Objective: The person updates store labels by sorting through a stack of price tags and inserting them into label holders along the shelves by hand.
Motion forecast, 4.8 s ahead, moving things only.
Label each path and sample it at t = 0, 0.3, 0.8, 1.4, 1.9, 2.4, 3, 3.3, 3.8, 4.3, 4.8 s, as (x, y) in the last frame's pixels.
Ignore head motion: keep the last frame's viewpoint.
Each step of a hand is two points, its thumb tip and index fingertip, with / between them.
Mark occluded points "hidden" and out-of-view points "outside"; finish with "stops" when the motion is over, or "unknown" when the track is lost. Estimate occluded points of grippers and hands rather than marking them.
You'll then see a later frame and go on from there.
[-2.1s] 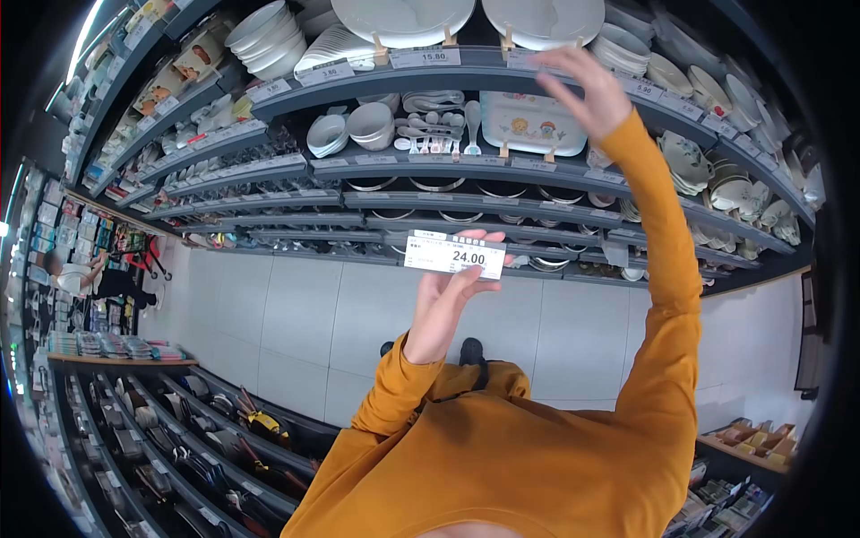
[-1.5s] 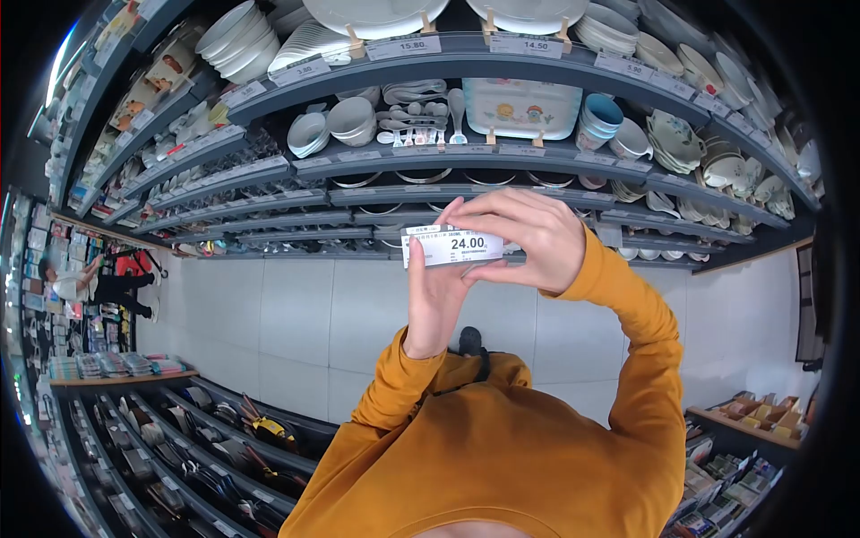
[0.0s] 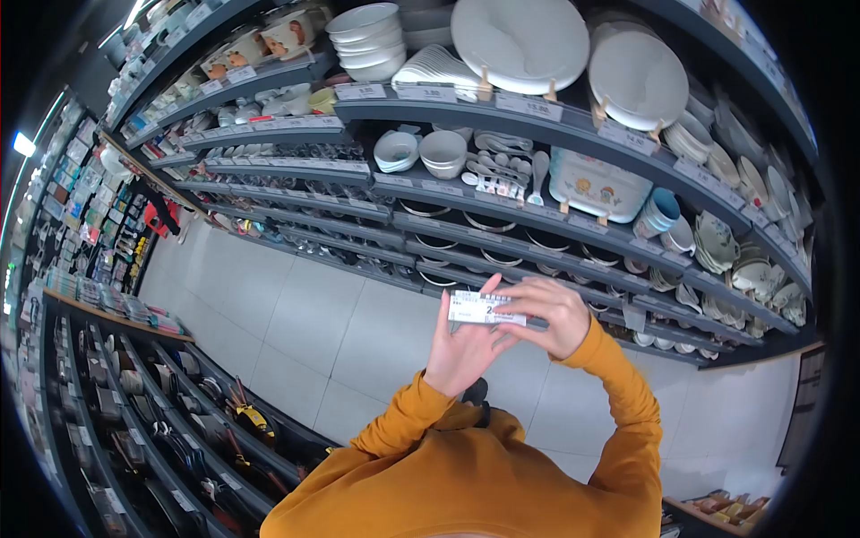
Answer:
white 24.00 price tag: (488, 308) (401, 325) (221, 329) (199, 198) (173, 99) (183, 93) (181, 95) (185, 94) (183, 92) (188, 89) (187, 98)
left hand: (445, 292)/(498, 277) (361, 314)/(405, 296) (203, 330)/(227, 312) (196, 271)/(190, 278) (194, 216)/(191, 220) (189, 210)/(184, 214) (186, 216)/(184, 218) (195, 221)/(194, 224) (205, 234)/(208, 236) (205, 231)/(203, 241) (202, 237)/(201, 247)
right hand: (509, 330)/(505, 311) (409, 339)/(402, 322) (220, 330)/(216, 325) (198, 193)/(195, 192) (170, 100)/(169, 98) (174, 94)/(179, 89) (172, 96)/(176, 91) (177, 94)/(180, 90) (174, 93)/(178, 89) (179, 91)/(185, 85) (178, 98)/(183, 94)

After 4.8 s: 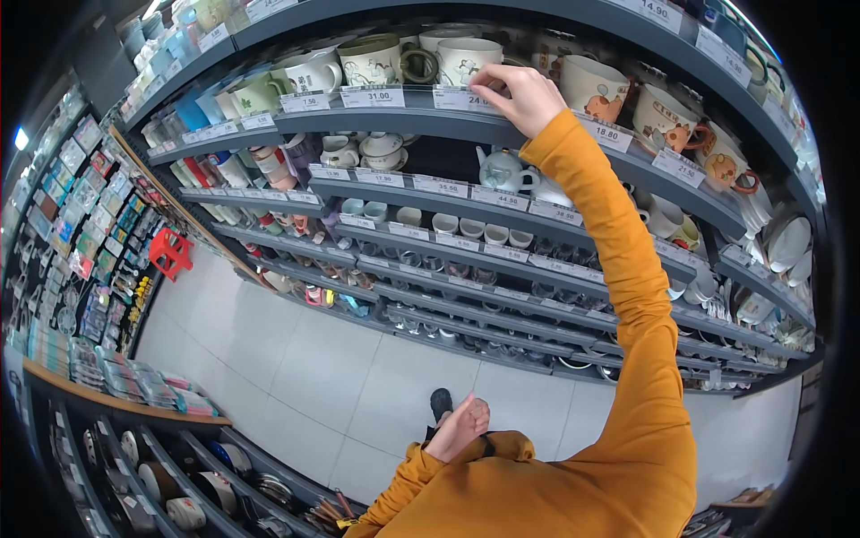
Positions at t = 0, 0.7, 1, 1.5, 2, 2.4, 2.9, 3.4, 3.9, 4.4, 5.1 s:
white 47.50 price tag: hidden hidden hidden hidden (150, 154) (150, 154) (150, 154) (150, 154) (150, 154) (145, 148) (178, 257)
left hand: (471, 394)/(482, 414) (425, 387)/(420, 393) (400, 372)/(393, 380) (258, 367)/(257, 384) (231, 354)/(227, 373) (218, 301)/(222, 316) (179, 239)/(178, 254) (140, 159)/(137, 154) (147, 150)/(150, 147) (143, 149)/(145, 145) (172, 250)/(174, 249)
right hand: (478, 92)/(482, 88) (481, 400)/(476, 413) (397, 416)/(414, 425) (255, 380)/(268, 396) (229, 351)/(240, 366) (213, 287)/(223, 297) (197, 257)/(200, 269) (178, 265)/(179, 263) stops

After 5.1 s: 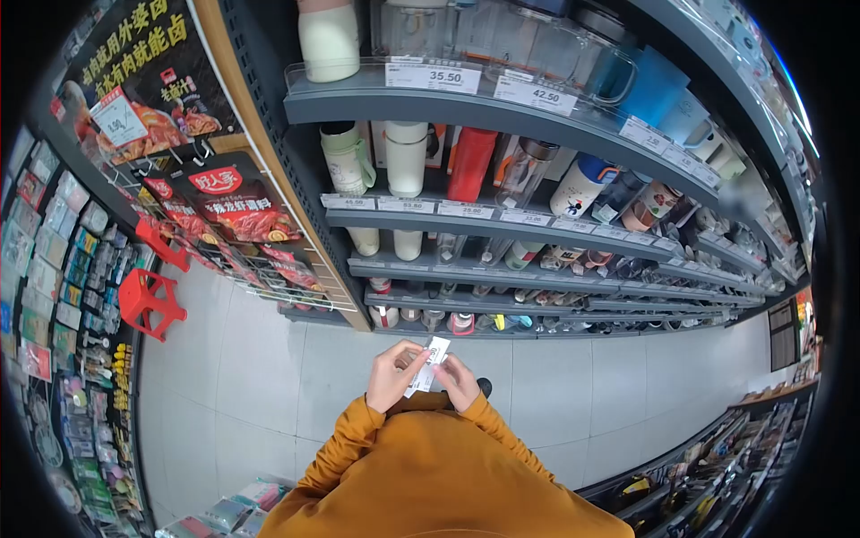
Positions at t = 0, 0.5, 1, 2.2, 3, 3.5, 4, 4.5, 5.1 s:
white 47.50 price tag: (429, 363) (447, 353) (431, 336) (429, 382) (417, 380) (389, 362) (384, 362) hidden hidden
blank white label card: hidden hidden (445, 350) (320, 54) (329, 75) stops
stack of white price tags: hidden hidden hidden hidden hidden hidden hidden (411, 350) (402, 367)
left hand: (426, 356)/(422, 353) (438, 360)/(436, 345) (415, 346)/(417, 338) (413, 393)/(412, 382) (400, 384)/(400, 367) (386, 359)/(391, 348) (388, 357)/(392, 352) (391, 329)/(422, 331) (403, 350)/(411, 340)
right hand: (434, 370)/(432, 365) (449, 355)/(454, 354) (443, 360)/(443, 347) (339, 45)/(332, 34) (430, 382)/(428, 378) (418, 268)/(426, 261) (420, 197)/(427, 196) (422, 364)/(427, 366) (455, 274)/(457, 266)

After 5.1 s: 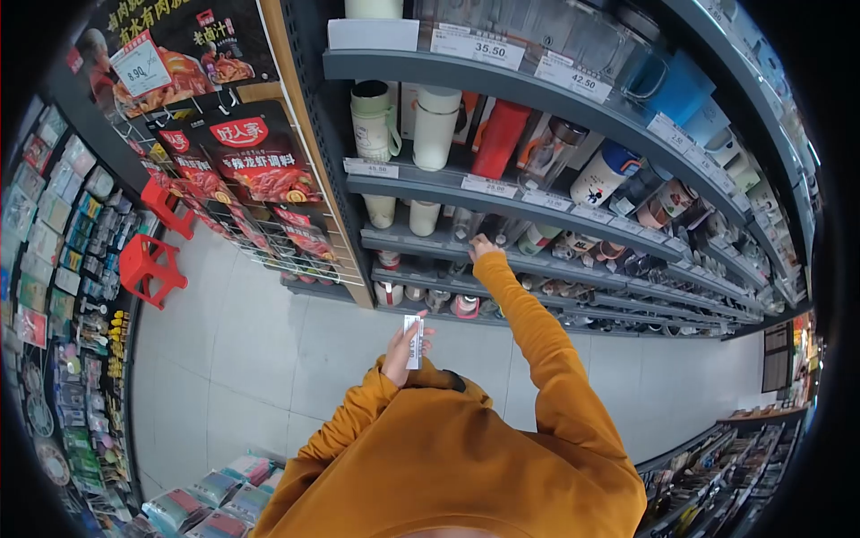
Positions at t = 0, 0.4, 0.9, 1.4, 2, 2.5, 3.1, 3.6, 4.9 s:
stack of white price tags: (413, 342) (417, 335) (489, 341) (552, 391) (555, 363) (564, 347) (550, 333) (544, 343) (587, 325)
white 4.50 price tag: (701, 159) (701, 159) (701, 159) (701, 159) (701, 159) (701, 160) (587, 286) hidden hidden
small white price tag: hidden hidden (655, 237) (655, 237) (655, 237) (655, 237) (655, 237) (655, 237) (675, 234)
left hand: (415, 323)/(424, 314) (416, 317)/(427, 314) (487, 325)/(496, 318) (551, 375)/(551, 364) (561, 354)/(557, 340) (573, 332)/(568, 316) (550, 312)/(556, 308) (553, 321)/(552, 314) (586, 298)/(595, 316)
right hand: (469, 253)/(471, 245) (475, 258)/(478, 259) (509, 336)/(515, 336) (615, 216)/(616, 213) (586, 357)/(582, 350) (715, 167)/(714, 159) (606, 293)/(605, 294) (605, 295)/(606, 299) (684, 237)/(686, 235)

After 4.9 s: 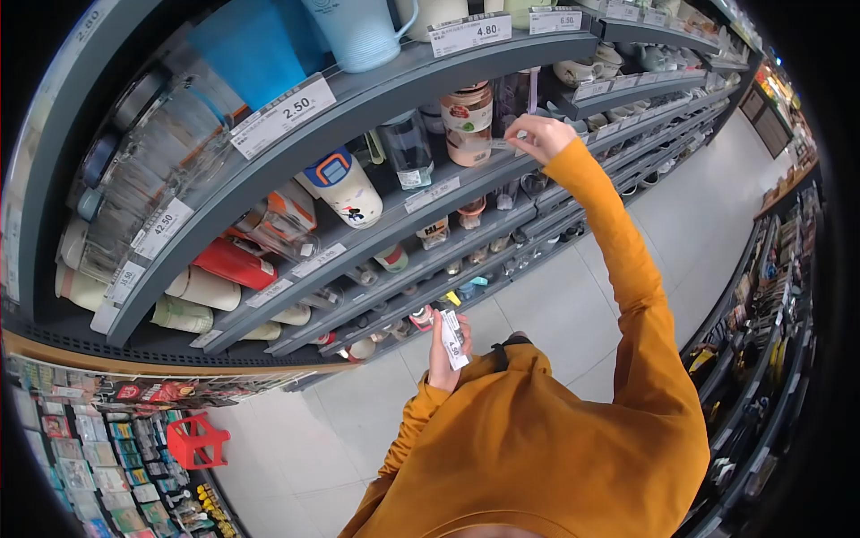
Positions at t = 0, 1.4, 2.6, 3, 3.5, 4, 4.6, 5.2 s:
stack of white price tags: (453, 339) (569, 278) (612, 263) (587, 211) (599, 201) (672, 180) (700, 192) (702, 184)
small white price tag: hidden hidden (650, 76) (650, 76) (649, 77) (678, 166) hidden hidden
white 31.00 price tag: hidden (653, 18) (653, 18) (653, 18) (653, 18) (653, 18) (653, 18) (681, 125)
left hand: (433, 313)/(461, 320) (552, 266)/(563, 263) (614, 246)/(619, 252) (580, 193)/(590, 199) (599, 183)/(596, 183) (666, 168)/(665, 166) (699, 176)/(685, 172) (695, 173)/(693, 167)
right hand: (512, 142)/(514, 136) (583, 249)/(580, 253) (604, 130)/(603, 128) (617, 183)/(611, 190) (653, 75)/(651, 74) (678, 157)/(674, 158) (682, 29)/(668, 16) (696, 121)/(693, 127)

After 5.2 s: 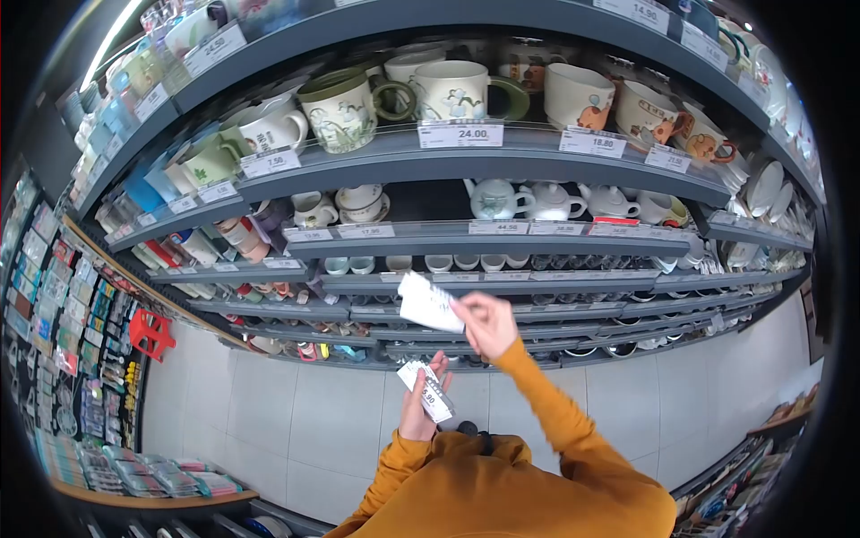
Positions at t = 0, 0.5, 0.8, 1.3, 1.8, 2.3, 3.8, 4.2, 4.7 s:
stack of white price tags: (426, 390) (415, 361) (385, 368) (411, 390) (405, 384) (396, 380) (479, 378) (500, 389) (518, 389)
white 31.00 price tag: (433, 304) (439, 323) (410, 342) hidden hidden hidden hidden hidden hidden
blank white label card: hidden hidden hidden (370, 118) (344, 125) (337, 124) (345, 145) stops
small white price tag: (556, 229) (556, 229) (556, 229) hidden hidden hidden (557, 258) hidden hidden
left hand: (419, 370)/(438, 365) (415, 342)/(426, 337) (397, 346)/(400, 342) (412, 382)/(424, 371) (408, 371)/(429, 375) (399, 372)/(414, 354) (473, 356)/(500, 364) (483, 373)/(501, 361) (507, 371)/(514, 359)
right hand: (455, 308)/(454, 314) (464, 331)/(467, 336) (444, 362)/(447, 365) (406, 132)/(401, 119) (367, 122)/(366, 115) (355, 111)/(353, 109) (581, 269)/(580, 260) (545, 295)/(545, 292) (540, 272)/(538, 271)

